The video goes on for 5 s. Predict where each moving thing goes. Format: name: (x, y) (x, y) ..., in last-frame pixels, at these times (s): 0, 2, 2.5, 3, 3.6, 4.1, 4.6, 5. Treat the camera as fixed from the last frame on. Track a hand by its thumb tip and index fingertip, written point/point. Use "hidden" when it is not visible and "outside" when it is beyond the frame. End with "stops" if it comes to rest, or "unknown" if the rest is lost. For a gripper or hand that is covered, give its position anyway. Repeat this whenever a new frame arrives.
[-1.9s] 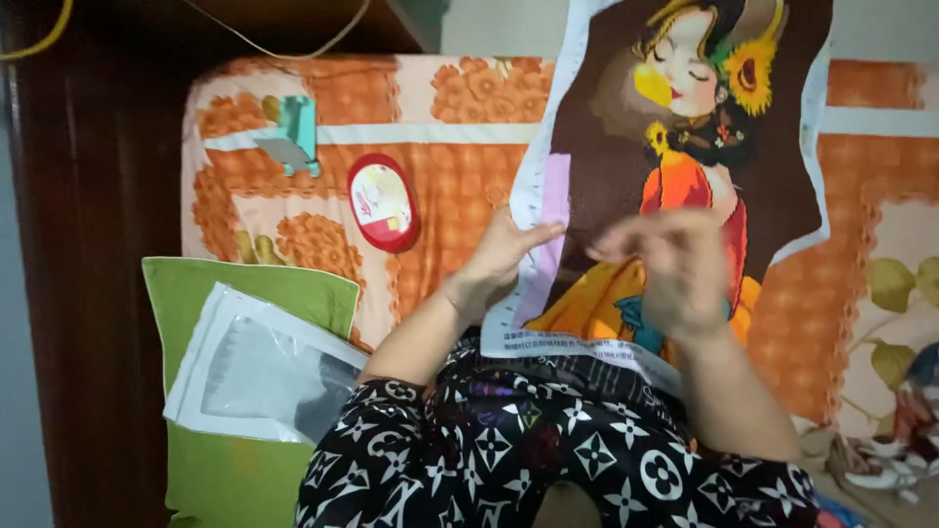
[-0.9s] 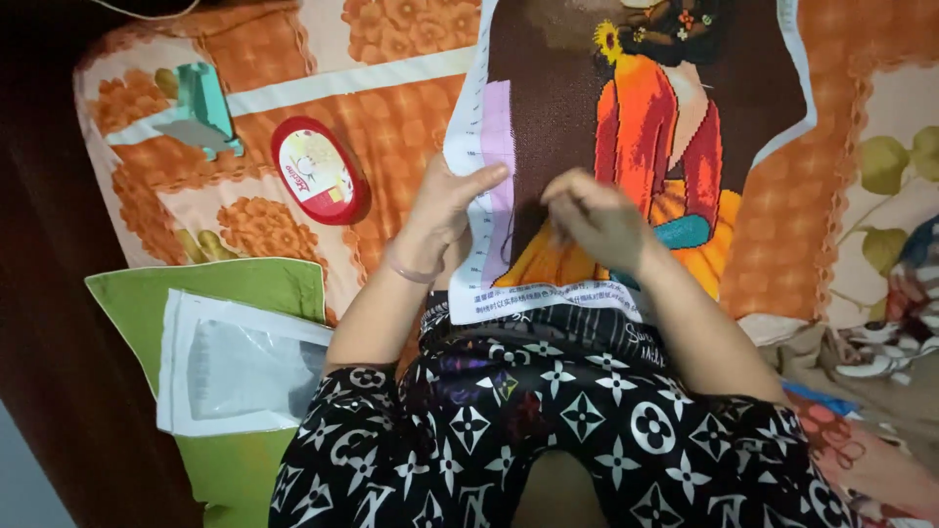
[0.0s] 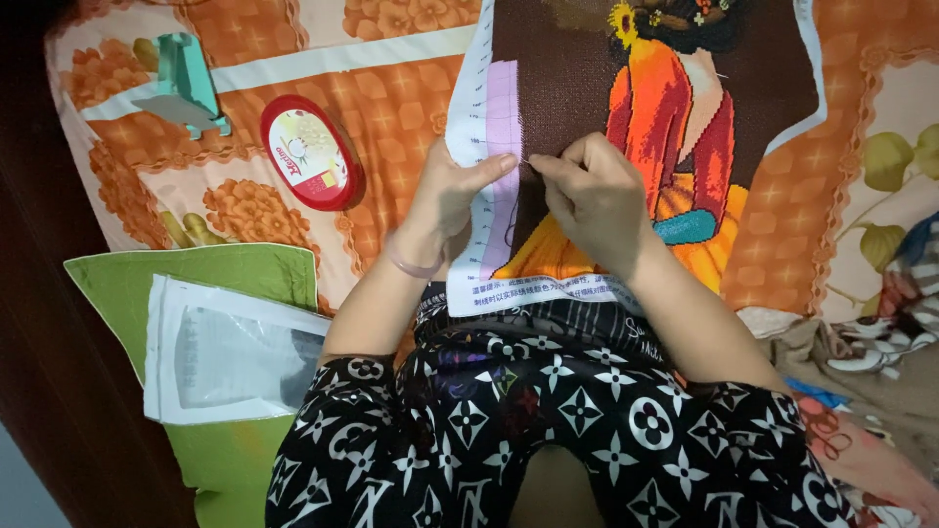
right hand: (559, 164)/(537, 158) (826, 326)/(803, 270) (561, 159)/(547, 159) (563, 167)/(541, 161) (560, 147)/(546, 154) (558, 151)/(546, 156) (590, 161)/(581, 169) (607, 271)/(607, 276)

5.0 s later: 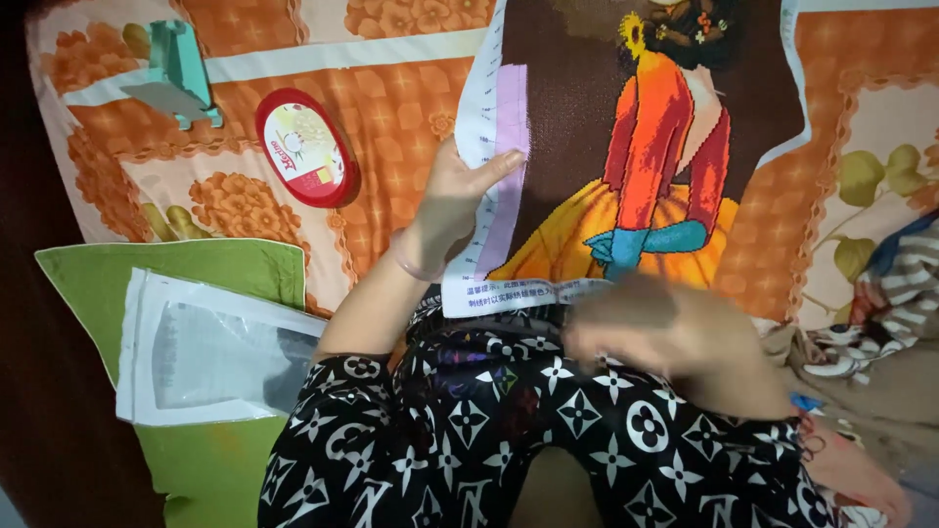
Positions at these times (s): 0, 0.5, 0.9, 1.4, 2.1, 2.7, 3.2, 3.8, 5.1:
needle with dark thread: (531, 162) (530, 160) (533, 164) (535, 162) hidden hidden (553, 179) (530, 155) hidden
right hand: (608, 276)/(607, 280) (560, 165)/(541, 159) (556, 162)/(544, 159) (564, 151)/(547, 156) (532, 152)/(528, 160) (857, 354)/(800, 340) (552, 185)/(555, 180) (563, 164)/(542, 160) (543, 142)/(532, 150)

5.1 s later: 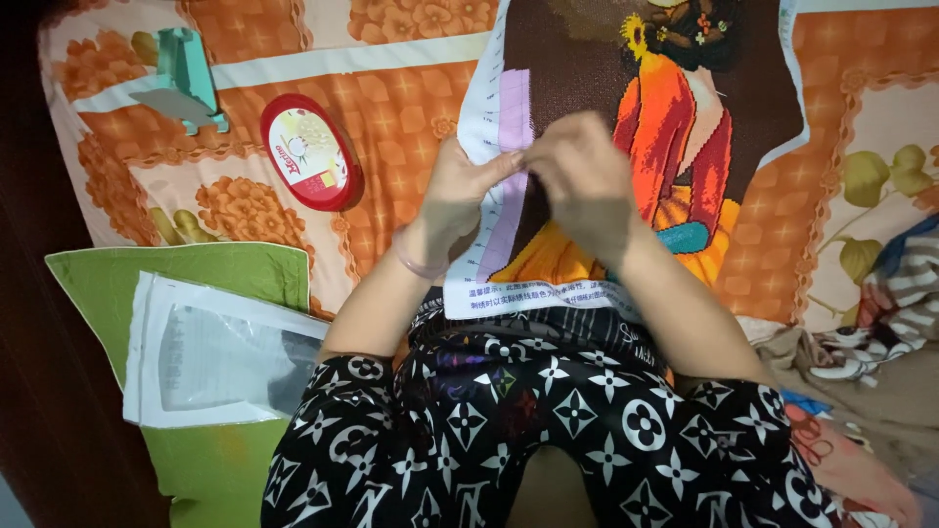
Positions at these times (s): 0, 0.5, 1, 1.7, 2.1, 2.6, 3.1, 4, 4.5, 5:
right hand: (546, 142)/(536, 150) (619, 170)/(614, 172) (563, 156)/(547, 152) (561, 147)/(548, 150) (560, 147)/(548, 150) (539, 145)/(532, 157) (595, 327)/(589, 344) (564, 162)/(548, 159) (566, 147)/(551, 150) (561, 148)/(549, 151)

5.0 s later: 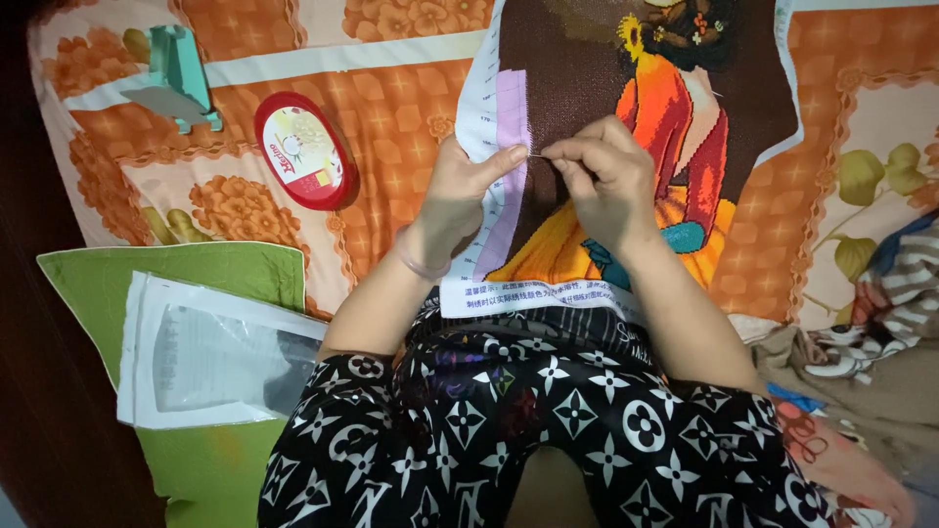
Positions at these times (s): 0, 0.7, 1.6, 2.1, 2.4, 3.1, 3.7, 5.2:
right hand: (560, 148)/(548, 151) (766, 119)/(754, 122) (554, 153)/(544, 152) (562, 149)/(542, 150) (557, 143)/(545, 146) (547, 148)/(545, 145) (816, 263)/(816, 253) (557, 146)/(542, 145)

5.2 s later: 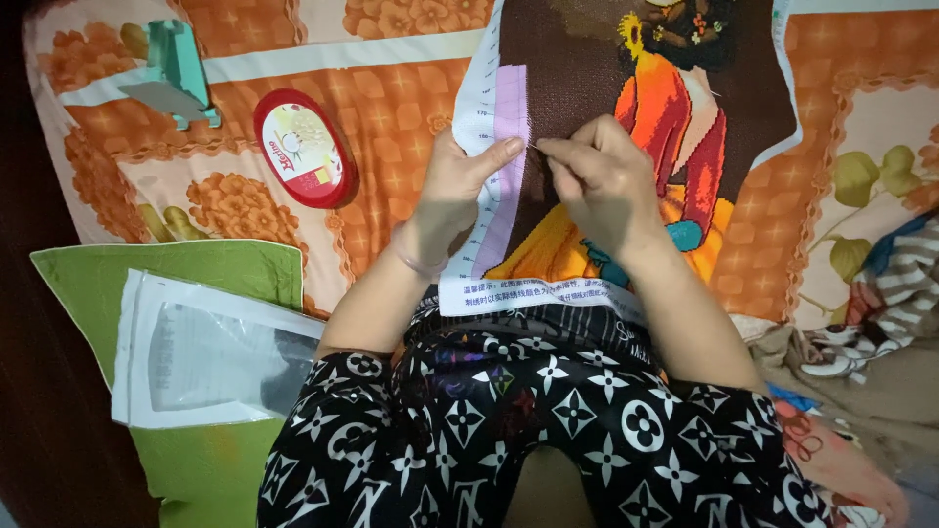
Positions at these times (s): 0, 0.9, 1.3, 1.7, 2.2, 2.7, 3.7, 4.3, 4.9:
right hand: (558, 148)/(543, 146) (564, 141)/(550, 145) (563, 144)/(549, 145) (541, 143)/(537, 136) (805, 188)/(755, 157) (563, 144)/(551, 141) (566, 138)/(551, 141) (562, 143)/(552, 144) (523, 142)/(529, 141)

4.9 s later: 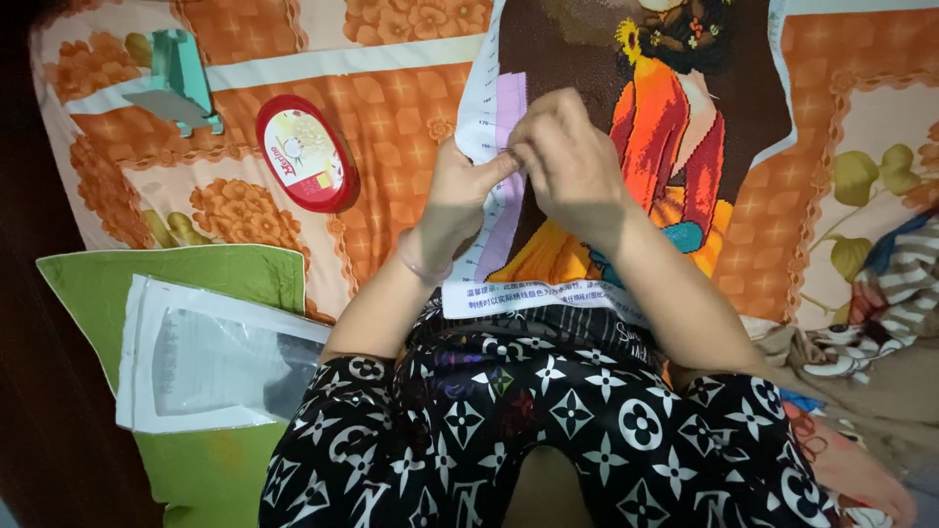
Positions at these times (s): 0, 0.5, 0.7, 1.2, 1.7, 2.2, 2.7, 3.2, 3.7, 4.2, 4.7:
right hand: (518, 144)/(525, 143) (553, 125)/(551, 127) (623, 119)/(620, 123) (570, 319)/(548, 333) (555, 152)/(538, 152) (562, 165)/(542, 159) (559, 149)/(548, 153) (555, 150)/(547, 152) (562, 150)/(549, 153) (570, 151)/(548, 155) (559, 153)/(545, 156)

